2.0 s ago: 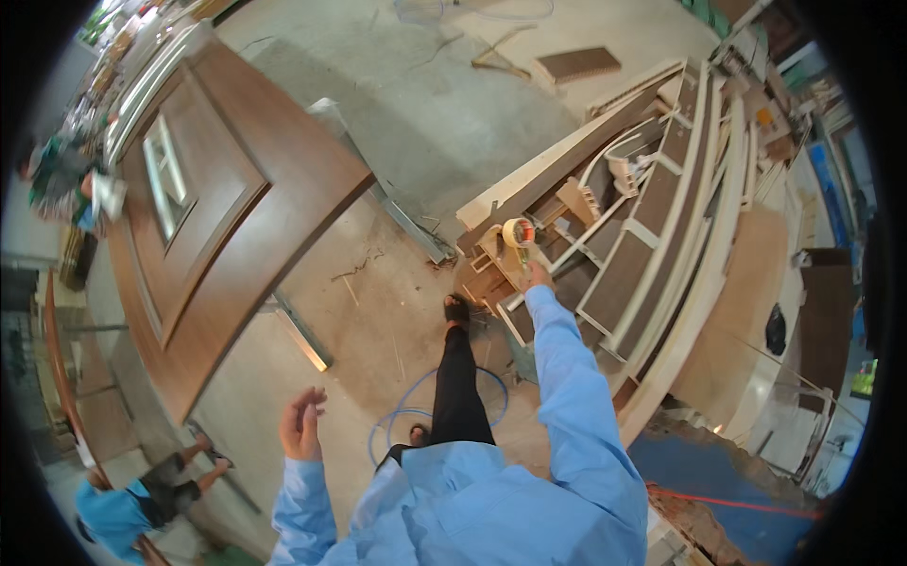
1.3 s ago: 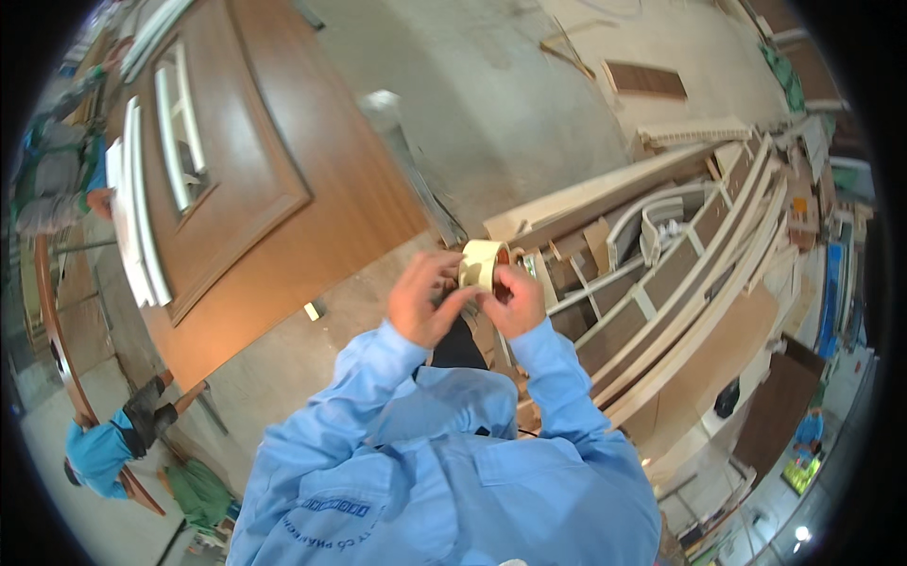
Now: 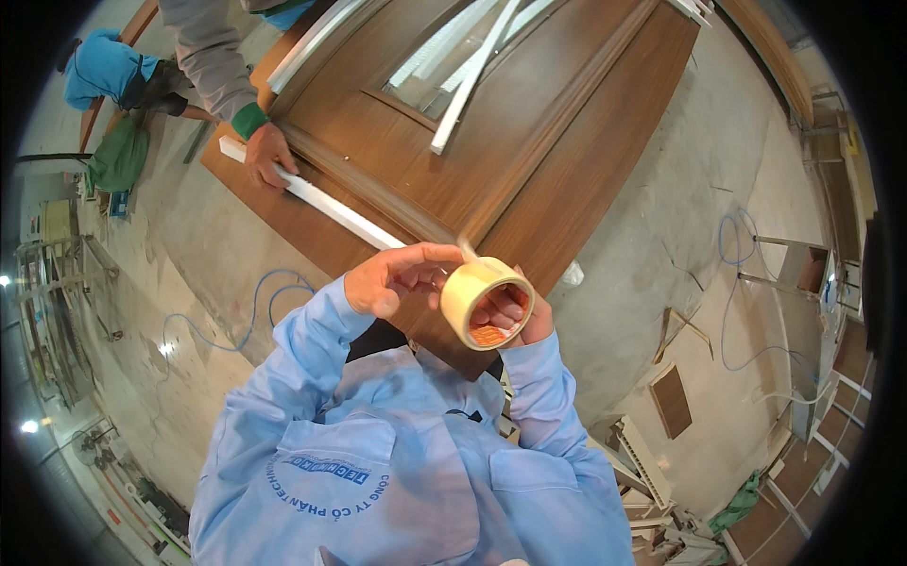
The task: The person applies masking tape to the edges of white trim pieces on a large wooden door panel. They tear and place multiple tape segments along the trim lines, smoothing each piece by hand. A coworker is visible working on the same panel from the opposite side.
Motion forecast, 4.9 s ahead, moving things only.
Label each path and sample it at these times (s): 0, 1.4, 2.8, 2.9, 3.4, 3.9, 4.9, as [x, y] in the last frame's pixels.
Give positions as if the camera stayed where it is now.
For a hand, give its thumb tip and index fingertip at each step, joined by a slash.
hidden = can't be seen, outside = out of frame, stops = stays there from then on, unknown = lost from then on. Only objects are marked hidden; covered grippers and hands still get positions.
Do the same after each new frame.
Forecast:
masking tape roll: [486, 303] [340, 371] [284, 256] [295, 259] [315, 246] [317, 240] [320, 262]
piece of masking tape: hidden hidden [294, 201] [285, 213] [348, 188] [350, 178] [361, 183]
left hand: [393, 301]/[465, 247] [118, 74]/[145, 50] [332, 180]/[327, 184] [300, 193]/[300, 195] [401, 146]/[399, 140] [347, 216]/[356, 218] [338, 229]/[342, 221]
right hand: [521, 265]/[502, 282] [339, 357]/[349, 352] [256, 267]/[282, 269] [276, 261]/[300, 264] [303, 253]/[324, 251] [320, 228]/[332, 235] [347, 242]/[348, 249]

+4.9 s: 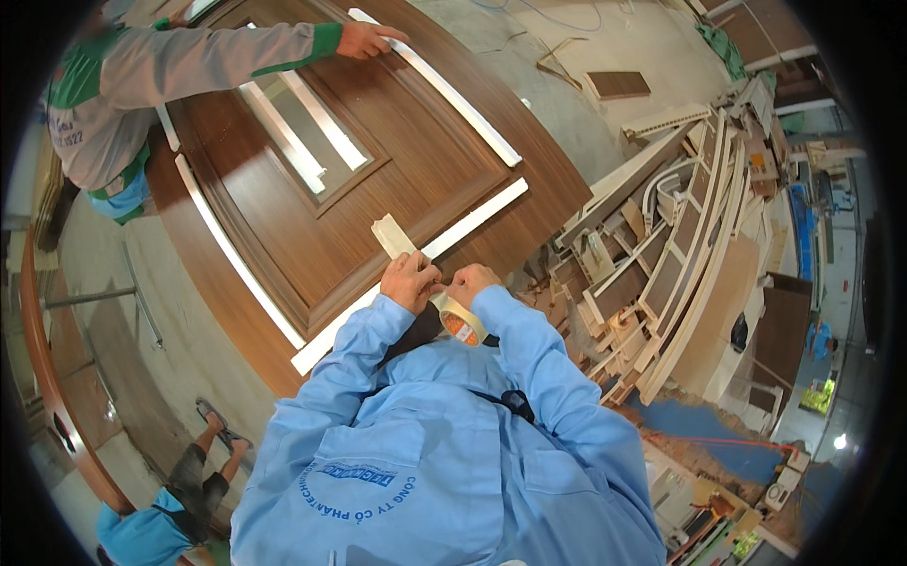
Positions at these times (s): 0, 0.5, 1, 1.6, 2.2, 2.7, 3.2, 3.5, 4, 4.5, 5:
masking tape roll: [461, 320] [543, 356] [520, 359] [526, 361] [556, 290] [592, 230] [581, 207] [567, 183] [606, 147] [514, 70] [552, 51]
piece of masking tape: hidden hidden hidden hidden hidden hidden hidden [577, 185] [561, 115] [463, 67] [495, 61]
left hand: [440, 288]/[434, 280] [434, 292]/[437, 253] [428, 331]/[439, 287] [372, 230]/[357, 216] [477, 265]/[473, 241] [575, 221]/[570, 217] [563, 188]/[560, 190] [567, 191]/[572, 193] [498, 110]/[497, 114] [419, 81]/[419, 83] [445, 71]/[447, 71]
right hand: [450, 287]/[454, 290] [533, 323]/[537, 328] [498, 338]/[503, 314] [503, 335]/[506, 318] [580, 276]/[567, 249] [591, 248]/[592, 190] [580, 227]/[557, 167] [569, 210]/[558, 156] [603, 141]/[574, 108] [517, 70]/[493, 62] [567, 59]/[532, 41]

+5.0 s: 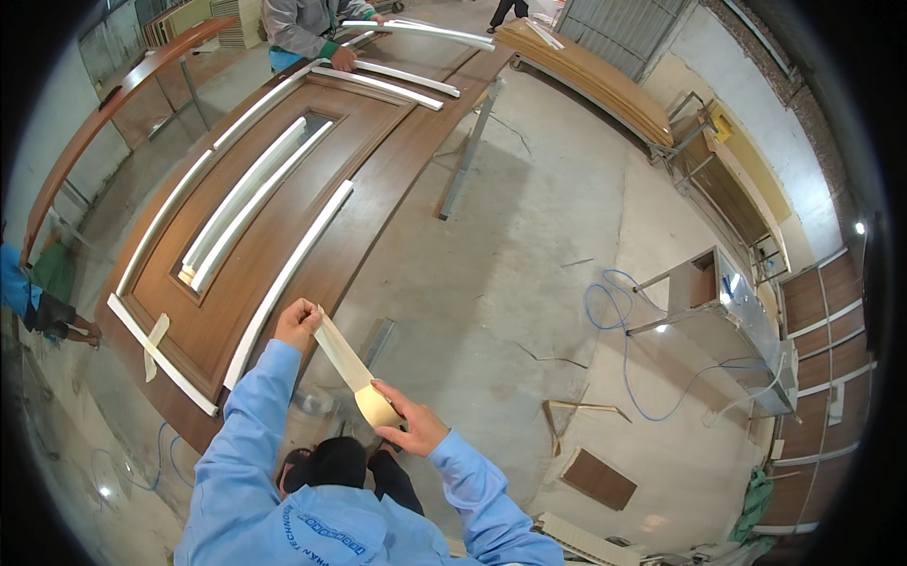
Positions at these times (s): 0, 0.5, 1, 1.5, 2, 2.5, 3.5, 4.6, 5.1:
masking tape roll: [378, 408] [363, 342] [336, 292] [341, 294] [340, 318] [348, 329] [427, 251] [518, 217] [516, 179]
piece of masking tape: [340, 354] [321, 293] [296, 262] [287, 253] [285, 252] [285, 251] [293, 257] stops
left hand: [317, 314]/[314, 315] [304, 261]/[300, 265] [271, 253]/[255, 247] [323, 280]/[329, 271] [323, 286]/[321, 283] [324, 285]/[321, 280] [350, 252]/[343, 229] [507, 212]/[502, 212] [503, 167]/[501, 163]
right hand: [379, 428]/[379, 379] [368, 356]/[362, 310] [328, 290]/[321, 277] [323, 275]/[339, 266] [327, 294]/[334, 299] [338, 301]/[343, 311] [431, 244]/[428, 233] [515, 217]/[515, 193] [511, 189]/[510, 167]

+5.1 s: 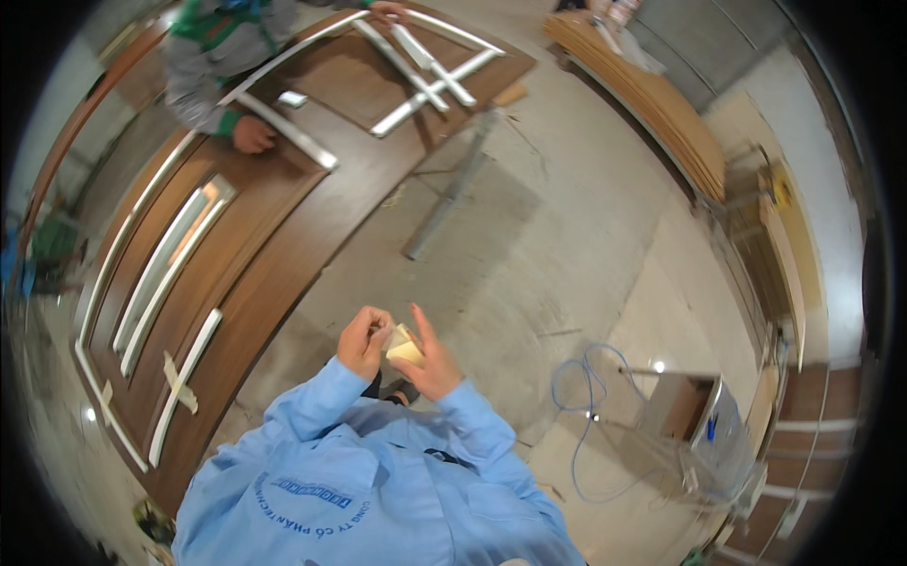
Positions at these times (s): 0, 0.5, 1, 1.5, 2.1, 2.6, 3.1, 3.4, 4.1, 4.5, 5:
masking tape roll: [405, 350] [392, 306] [354, 285] [404, 249] [401, 242] [403, 251] [433, 260] [433, 262] [357, 236] [343, 252] [340, 251]
long white trim strip: hidden [281, 193] [281, 193] [289, 215] [297, 215] [305, 218] [314, 223] [303, 226] [292, 220] stops
piece of masking tape: hidden [372, 283] [329, 260] [375, 233] [381, 224] [383, 230] [417, 236] [419, 240] [342, 216] [329, 233] [326, 233]
left hand: [387, 332]/[385, 326] [354, 270]/[354, 267] [320, 252]/[311, 248] [324, 236]/[308, 221] [291, 246]/[282, 237] [367, 187]/[357, 166] [380, 172]/[381, 157] [367, 166]/[364, 149] [336, 226]/[341, 225] [322, 236]/[331, 241] [322, 228]/[339, 230]
right hand: [394, 364]/[416, 312] [383, 317]/[392, 270] [357, 307]/[360, 252] [409, 259]/[405, 220] [404, 256]/[400, 216] [401, 264]/[403, 227] [429, 271]/[435, 234] [433, 272]/[435, 236] [356, 246]/[344, 197] [344, 266]/[328, 216] [342, 271]/[330, 215]

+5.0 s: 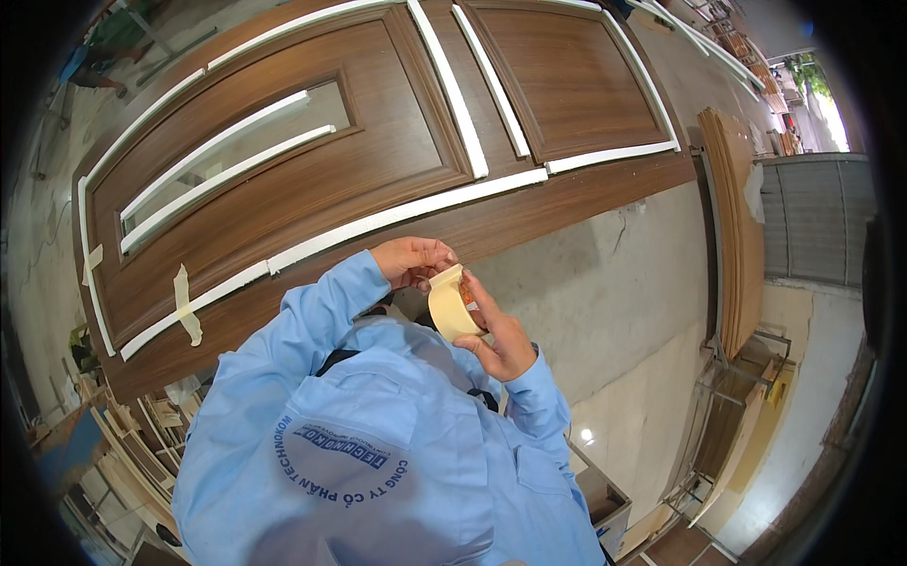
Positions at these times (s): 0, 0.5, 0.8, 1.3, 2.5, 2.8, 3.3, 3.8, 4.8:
masking tape roll: [455, 307] [449, 318] [448, 303] [412, 259] [420, 297] [406, 285] [408, 300] [414, 310] [438, 311]
piece of masking tape: [449, 275] [444, 285] [433, 267] [395, 209] [392, 205] [386, 201] [393, 210] stops
left hand: [443, 255]/[456, 263] [450, 271]/[454, 271] [429, 242]/[430, 240] [381, 165]/[379, 156] [415, 254]/[419, 245] [412, 251]/[414, 243] [416, 260]/[414, 251] [417, 259]/[415, 249] [410, 253]/[421, 241]
right hand: [454, 345]/[472, 274] [447, 358]/[464, 287] [444, 313]/[478, 264] [406, 256]/[428, 223] [421, 263]/[423, 268] [417, 263]/[415, 266] [429, 275]/[421, 277] [417, 277]/[417, 284] [433, 293]/[448, 285]

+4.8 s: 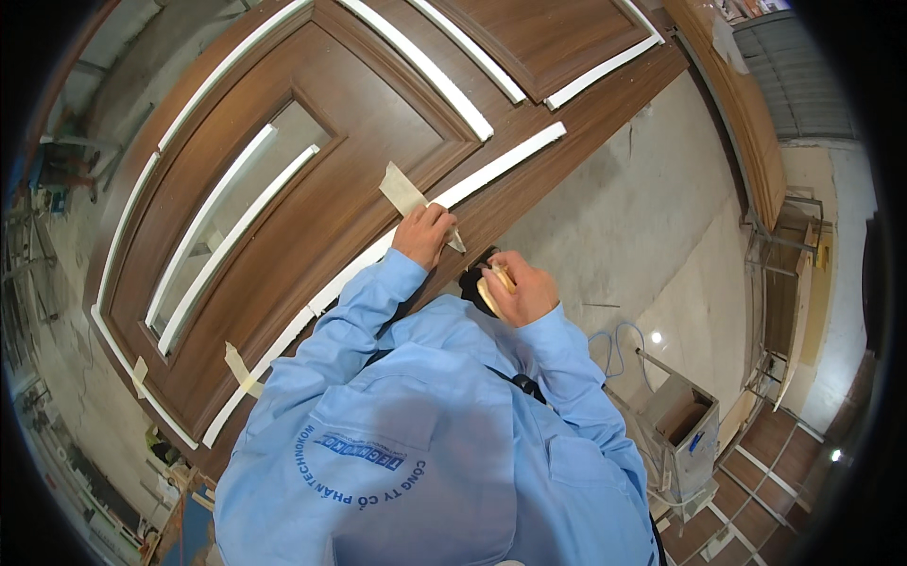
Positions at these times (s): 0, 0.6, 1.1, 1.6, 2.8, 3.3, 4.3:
masking tape roll: [496, 290] [490, 247] [482, 279] [479, 280] [484, 284] [477, 288] [628, 233]
long white trim strip: [435, 207] [432, 202] [430, 212] [434, 207] [428, 206] [431, 200] [393, 199]
left hand: [444, 239]/[451, 223] [446, 233]/[453, 208] [396, 179]/[387, 174] [394, 164]/[387, 161] [387, 164]/[383, 148] [430, 233]/[417, 188] [631, 229]/[633, 218]
right hand: [484, 275]/[496, 261] [474, 224]/[481, 188] [462, 242]/[473, 236] [467, 244]/[473, 244] [461, 246]/[470, 250] [461, 250]/[465, 255] [617, 249]/[647, 195]

